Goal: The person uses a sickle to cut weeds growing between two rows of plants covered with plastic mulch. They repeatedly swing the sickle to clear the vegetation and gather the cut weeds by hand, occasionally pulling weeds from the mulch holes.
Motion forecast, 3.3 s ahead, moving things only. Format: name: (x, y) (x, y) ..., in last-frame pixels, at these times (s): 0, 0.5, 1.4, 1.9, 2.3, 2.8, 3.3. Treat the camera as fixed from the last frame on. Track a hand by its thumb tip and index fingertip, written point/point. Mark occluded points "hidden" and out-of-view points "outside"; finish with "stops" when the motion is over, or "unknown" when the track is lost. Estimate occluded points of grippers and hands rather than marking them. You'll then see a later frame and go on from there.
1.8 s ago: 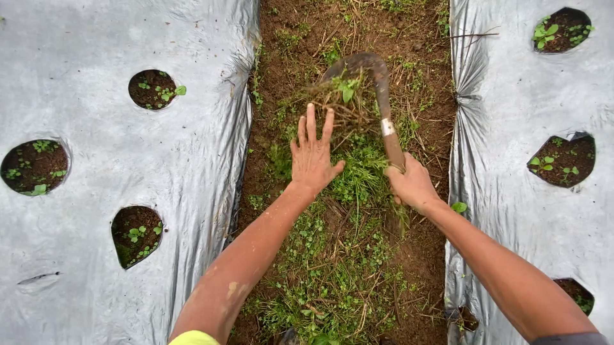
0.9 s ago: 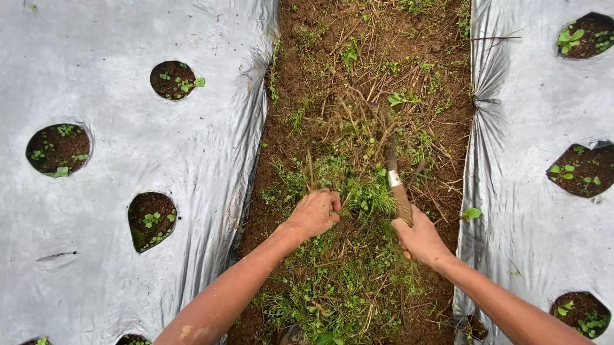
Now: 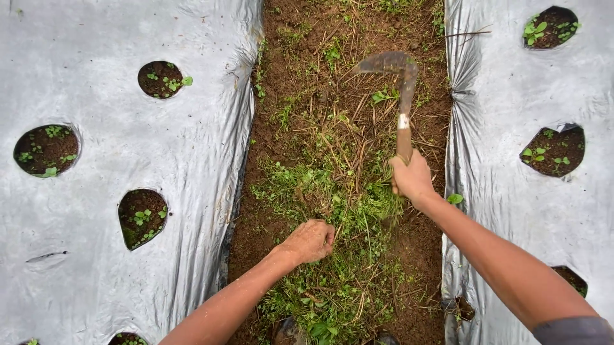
sickle with wooden handle: (404, 115) (382, 175) (406, 215) (410, 210) (402, 214) (446, 51) outside
pile of cut weeds and straw: (338, 206) (329, 206) (338, 209) (339, 204) (336, 208) (347, 156) (347, 156)
left hand: (327, 250)/(325, 249) (322, 262)/(318, 261) (327, 238)/(324, 220) (320, 225)/(326, 210) (338, 244)/(340, 233) (383, 190)/(379, 170) outside
right hand: (392, 161)/(394, 161) (396, 219)/(406, 208) (399, 266)/(402, 255) (399, 258)/(408, 244) (399, 247)/(402, 238) (427, 85)/(424, 86) outside

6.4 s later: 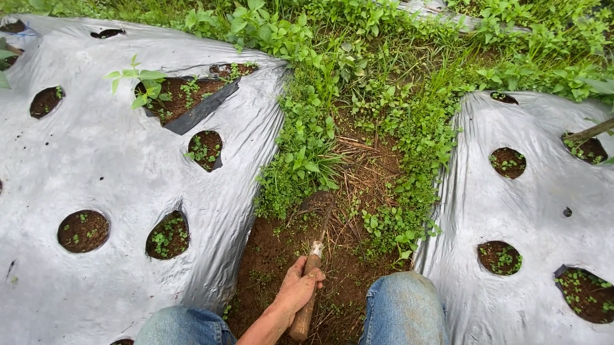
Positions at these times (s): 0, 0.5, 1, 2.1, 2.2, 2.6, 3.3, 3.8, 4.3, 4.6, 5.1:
sickle with wooden handle: (318, 246) (317, 250) (331, 245) (422, 280) (418, 283) (421, 285) (419, 285) (417, 282) (418, 283) (417, 284) (413, 264)
small leafy weed bunch: (389, 230) (389, 230) (389, 230) (385, 215) (381, 221) (385, 220) (392, 229) (375, 218) (367, 239) hidden hidden
left hand: (320, 271)/(313, 258) (319, 273)/(305, 259) (337, 275)/(323, 256) (378, 239)/(389, 230) (374, 241)/(382, 234) (403, 241)/(409, 222) (400, 243)/(398, 224) (383, 225)/(381, 205) (363, 249)/(365, 242) (387, 252)/(391, 230) (289, 247)/(300, 246)

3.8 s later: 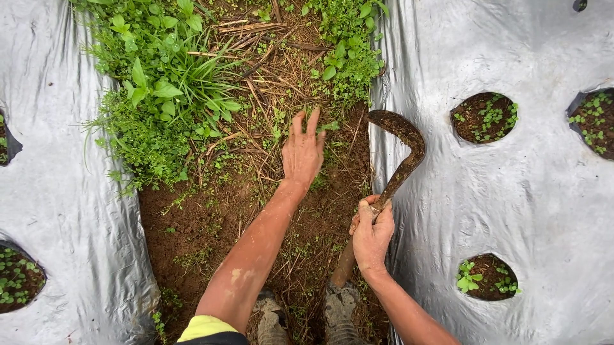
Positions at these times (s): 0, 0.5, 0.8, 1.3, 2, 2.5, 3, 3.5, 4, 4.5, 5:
sickle with wooden handle: (386, 194) (388, 195) (386, 197) (372, 177) (340, 195) (320, 217) (327, 162) (317, 114) (279, 124) (266, 89) (268, 78)
small leafy weed bunch: (317, 129) (319, 159) hidden hidden hidden hidden hidden hidden hidden hidden hidden
left hand: (327, 135)/(315, 110) (315, 174)/(316, 164) (346, 166)/(342, 138) (217, 211)/(233, 204) (258, 236)/(253, 220) (260, 233)/(253, 218) (259, 241)/(259, 229) (264, 257)/(267, 245) (251, 251)/(253, 239) (255, 255)/(255, 240) (256, 258)/(258, 244)
right hand: (365, 204)/(362, 204) (367, 202)/(364, 201) (365, 204)/(363, 203) (359, 183)/(354, 192) (332, 198)/(326, 213) (318, 222)/(314, 237) (320, 175)/(317, 189) (311, 116)/(308, 130) (272, 124)/(273, 137) (259, 92)/(258, 104) (256, 81)/(254, 92)

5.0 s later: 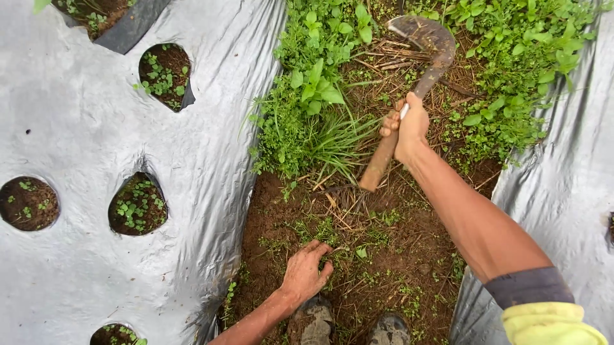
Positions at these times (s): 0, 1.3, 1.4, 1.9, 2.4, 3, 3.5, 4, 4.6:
sickle with wooden handle: (414, 98) (392, 99) (363, 147) (368, 127) (386, 125) (398, 140) (368, 132) (372, 127) (363, 163)
clump of long grass and leafy weeds: (331, 129) (331, 129) (326, 133) (329, 136) (332, 160) (332, 160) (333, 161) (332, 168) (344, 199)
left hand: (326, 258)/(330, 245) (329, 263)/(332, 249) (329, 265)/(332, 250) (327, 266)/(331, 253) (328, 268)/(331, 254) (294, 134)/(288, 101) (292, 141)/(296, 117) (303, 174)/(302, 166) (328, 240)/(327, 235)
right hand: (399, 95)/(395, 107) (375, 106)/(374, 117) (361, 141)/(366, 153) (363, 124)/(361, 136) (378, 131)/(376, 143) (390, 141)/(386, 155) (364, 127)/(362, 142) (363, 134)/(364, 148) (362, 161)/(364, 174)

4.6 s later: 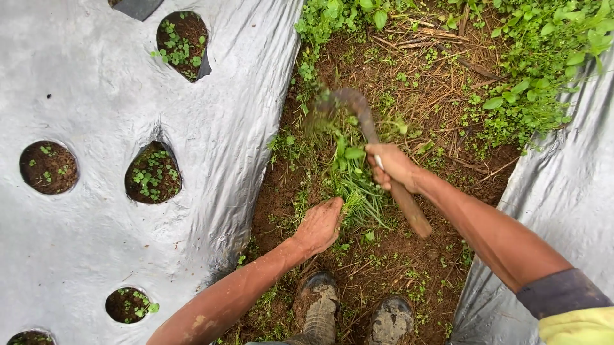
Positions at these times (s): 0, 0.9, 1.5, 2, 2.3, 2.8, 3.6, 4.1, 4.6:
sickle with wooden handle: (375, 150) (386, 173) (415, 147) (393, 156) (387, 170) (391, 177) (363, 159) (366, 161) (370, 163)
clump of long grass and leafy weeds: (353, 187) (350, 197) (354, 213) (344, 219) stops
left hand: (335, 226)/(335, 221) (340, 252)/(342, 246) (345, 266)/(346, 262) (300, 180)/(278, 153) (297, 151)/(296, 128) (345, 219)/(335, 187) (147, 41)/(165, 32) (166, 37)/(174, 28) (134, 49)/(128, 48)
right hand: (374, 148)/(376, 162) (381, 169)/(388, 183) (407, 155)/(406, 166) (384, 152)/(383, 165) (380, 168)/(381, 182) (385, 176)/(387, 190) (357, 161)/(353, 173) (360, 162)/(359, 176) (363, 163)/(364, 176)

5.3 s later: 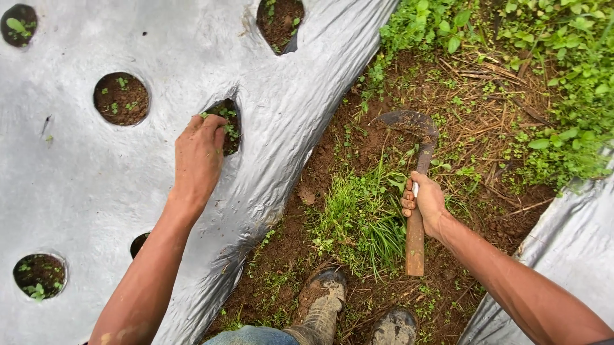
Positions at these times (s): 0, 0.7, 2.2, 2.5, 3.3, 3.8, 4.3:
sickle with wooden handle: (419, 176) (497, 79) (467, 64) (451, 100) (448, 136) (454, 108) (421, 122)
bushy broadleaf weed clump: (420, 27) (420, 27) (409, 20) (404, 33) (393, 88) (383, 110) (382, 111)
left hand: (225, 132)/(230, 129) (379, 202)/(366, 170) (380, 206)/(367, 177) (381, 205)/(366, 175) (380, 206)/(367, 174) (382, 205)/(366, 178) (380, 206)/(363, 179)
right hand: (413, 173)/(410, 185) (495, 75)/(475, 84) (459, 62)/(454, 78) (445, 87)/(445, 103) (440, 127)/(443, 146) (446, 104)/(439, 120) (422, 114)/(419, 133)

